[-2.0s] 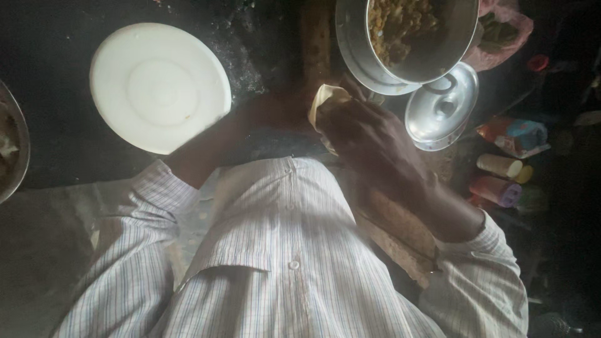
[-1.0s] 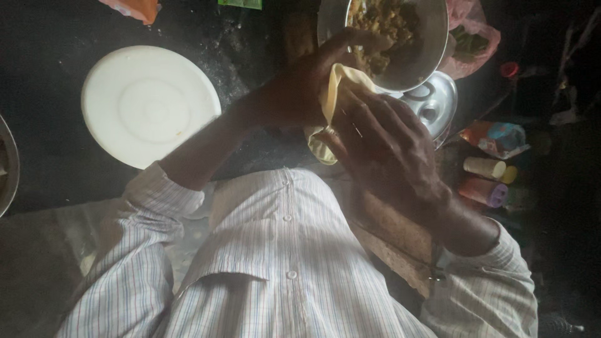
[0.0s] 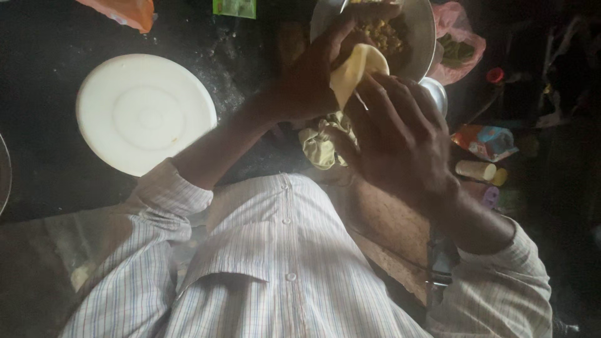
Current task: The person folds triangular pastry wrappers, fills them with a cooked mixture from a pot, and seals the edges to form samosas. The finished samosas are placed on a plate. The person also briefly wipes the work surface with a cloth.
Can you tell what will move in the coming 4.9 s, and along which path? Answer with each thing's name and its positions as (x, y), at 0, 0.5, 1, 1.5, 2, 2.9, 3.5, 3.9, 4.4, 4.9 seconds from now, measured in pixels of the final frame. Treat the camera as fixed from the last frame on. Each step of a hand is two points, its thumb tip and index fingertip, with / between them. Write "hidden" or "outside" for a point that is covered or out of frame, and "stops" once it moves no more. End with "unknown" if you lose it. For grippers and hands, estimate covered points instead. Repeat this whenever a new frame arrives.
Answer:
pale samosa pastry wrapper: (357, 70) (356, 76) (349, 87) (355, 94) (356, 95) (350, 91) (349, 90) (344, 90) (340, 90) (340, 92)
left hand: (367, 89)/(361, 16) (375, 97)/(369, 15) (379, 115)/(387, 31) (378, 119)/(376, 15) (374, 118)/(372, 16) (365, 120)/(365, 26) (361, 123)/(372, 33) (356, 123)/(365, 31) (350, 120)/(355, 26) (349, 122)/(357, 29)
right hand: (330, 125)/(350, 94) (354, 112)/(358, 109) (360, 101)/(355, 101) (359, 87)/(362, 64) (380, 62)/(381, 64) (395, 75)/(380, 85) (395, 83)/(381, 85) (378, 99)/(364, 87) (394, 80)/(373, 79) (382, 87)/(363, 89)

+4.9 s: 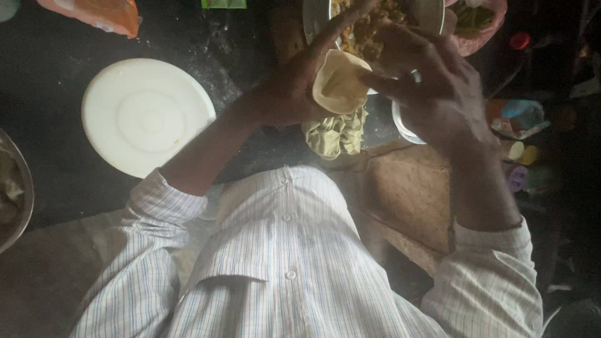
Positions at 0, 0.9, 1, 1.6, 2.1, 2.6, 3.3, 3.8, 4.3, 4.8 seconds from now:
pale samosa pastry wrapper: (341, 83) (342, 84) (341, 83) (324, 71) (297, 68) (299, 72) (314, 69) (299, 68) (236, 90) (201, 127)
left hand: (353, 113)/(353, 15) (357, 123)/(350, 20) (354, 121)/(352, 12) (340, 100)/(327, 2) (316, 96)/(292, 4) (321, 98)/(293, 11) (336, 98)/(312, 5) (319, 95)/(290, 9) (260, 115)/(218, 16) (226, 142)/(181, 74)
right hand: (386, 74)/(366, 77) (389, 54)/(367, 54) (391, 50)/(371, 50) (428, 52)/(416, 37) (364, 57)/(368, 47) (393, 42)/(392, 38) (338, 69)/(321, 71) (465, 31)/(475, 6) (364, 3)/outside outside

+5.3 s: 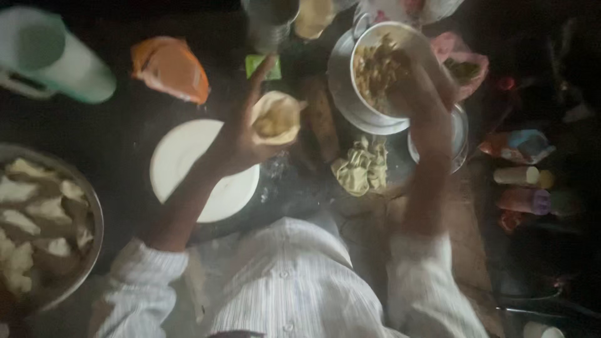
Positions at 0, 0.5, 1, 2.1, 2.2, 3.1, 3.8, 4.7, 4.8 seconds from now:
pale samosa pastry wrapper: (276, 118) (360, 166) (349, 219) (185, 170) (188, 167) (201, 162) (201, 165) (193, 166) (194, 165)
crumpled light green cloth: (361, 167) (361, 167) (361, 167) (354, 163) (346, 169) stops
left hand: (293, 144)/(264, 57) (370, 190)/(378, 114) (357, 235)/(362, 180) (196, 184)/(184, 127) (201, 183)/(190, 128) (220, 187)/(192, 132) (211, 169)/(189, 145) (201, 174)/(201, 166) (200, 176)/(203, 168)
right hand: (407, 94)/(410, 81) (366, 220)/(376, 202) (362, 251)/(374, 247) (346, 149)/(358, 137) (303, 155)/(317, 138) (209, 163)/(202, 146) (201, 156)/(201, 147) (197, 164)/(192, 154) (203, 160)/(197, 153)

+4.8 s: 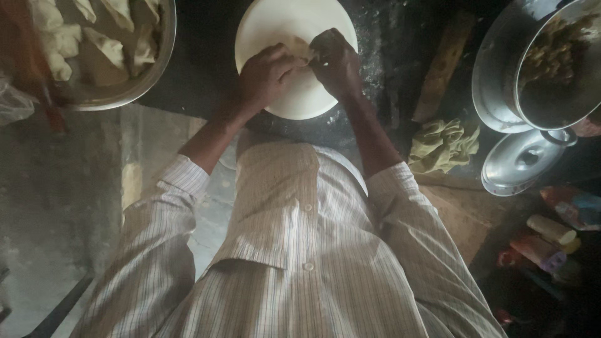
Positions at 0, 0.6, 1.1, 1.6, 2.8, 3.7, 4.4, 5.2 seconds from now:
pale samosa pastry wrapper: (298, 50) (297, 49) (298, 50) (296, 53) (304, 53) (310, 59) stops
left hand: (298, 66)/(305, 58) (299, 66)/(301, 55) (295, 64)/(300, 53) (287, 75)/(299, 63) (296, 78)/(299, 63) (329, 45)/(328, 35) (329, 49)/(327, 34) (310, 88)/(317, 70)
right hand: (308, 49)/(308, 37) (305, 46)/(304, 31) (314, 49)/(313, 42) (321, 53)/(311, 50) (326, 71)/(309, 62) (307, 82)/(294, 64) (322, 86)/(311, 66) (326, 60)/(330, 62)

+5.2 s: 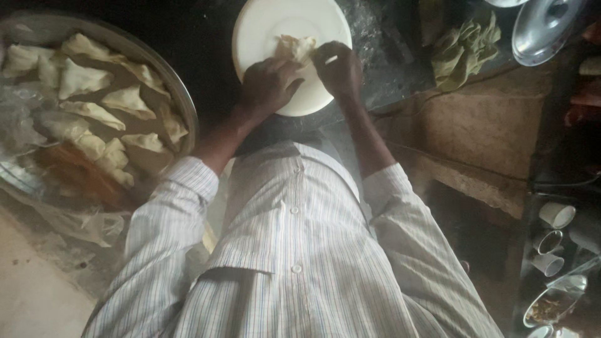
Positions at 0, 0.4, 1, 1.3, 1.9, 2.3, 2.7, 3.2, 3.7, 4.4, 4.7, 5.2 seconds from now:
pale samosa pastry wrapper: (296, 49) (296, 49) (292, 49) (288, 51) (262, 53) (237, 61) (208, 69) (192, 67) (196, 65) (202, 67) (214, 64) (228, 61)
left hand: (308, 78)/(307, 59) (314, 74)/(306, 61) (312, 72)/(304, 57) (310, 72)/(301, 60) (292, 73)/(282, 60) (266, 75)/(254, 70) (237, 84)/(223, 79) (219, 86)/(207, 76) (206, 69)/(190, 73) (227, 81)/(204, 78) (228, 92)/(214, 82) (235, 88)/(225, 81)
right hand: (307, 43)/(312, 42) (302, 32)/(313, 25) (299, 48)/(299, 40) (301, 42)/(296, 41) (277, 60)/(275, 51) (251, 59)/(261, 54) (232, 57)/(225, 49) (208, 72)/(216, 63) (198, 72)/(218, 52) (251, 67)/(226, 58) (239, 88)/(221, 79) (251, 70)/(234, 66)

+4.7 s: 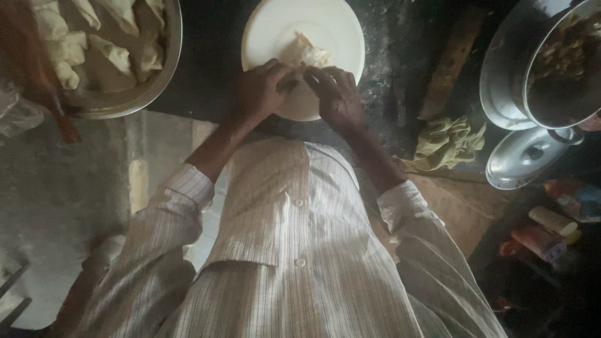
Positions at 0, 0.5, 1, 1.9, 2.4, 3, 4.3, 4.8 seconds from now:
pale samosa pastry wrapper: (304, 53) (317, 57) (330, 71) (334, 78) (337, 82) (337, 76) stops
left hand: (301, 81)/(294, 66) (308, 80)/(303, 71) (332, 84)/(324, 79) (332, 91)/(329, 80) (333, 89)/(321, 79) (333, 84)/(320, 67) (343, 80)/(329, 66) (338, 81)/(330, 66)
right hand: (312, 83)/(302, 68) (330, 74)/(319, 63) (344, 90)/(340, 75) (346, 97)/(345, 74) (336, 111)/(326, 85) (339, 98)/(333, 78) (372, 75)/(357, 69) (364, 89)/(355, 75)

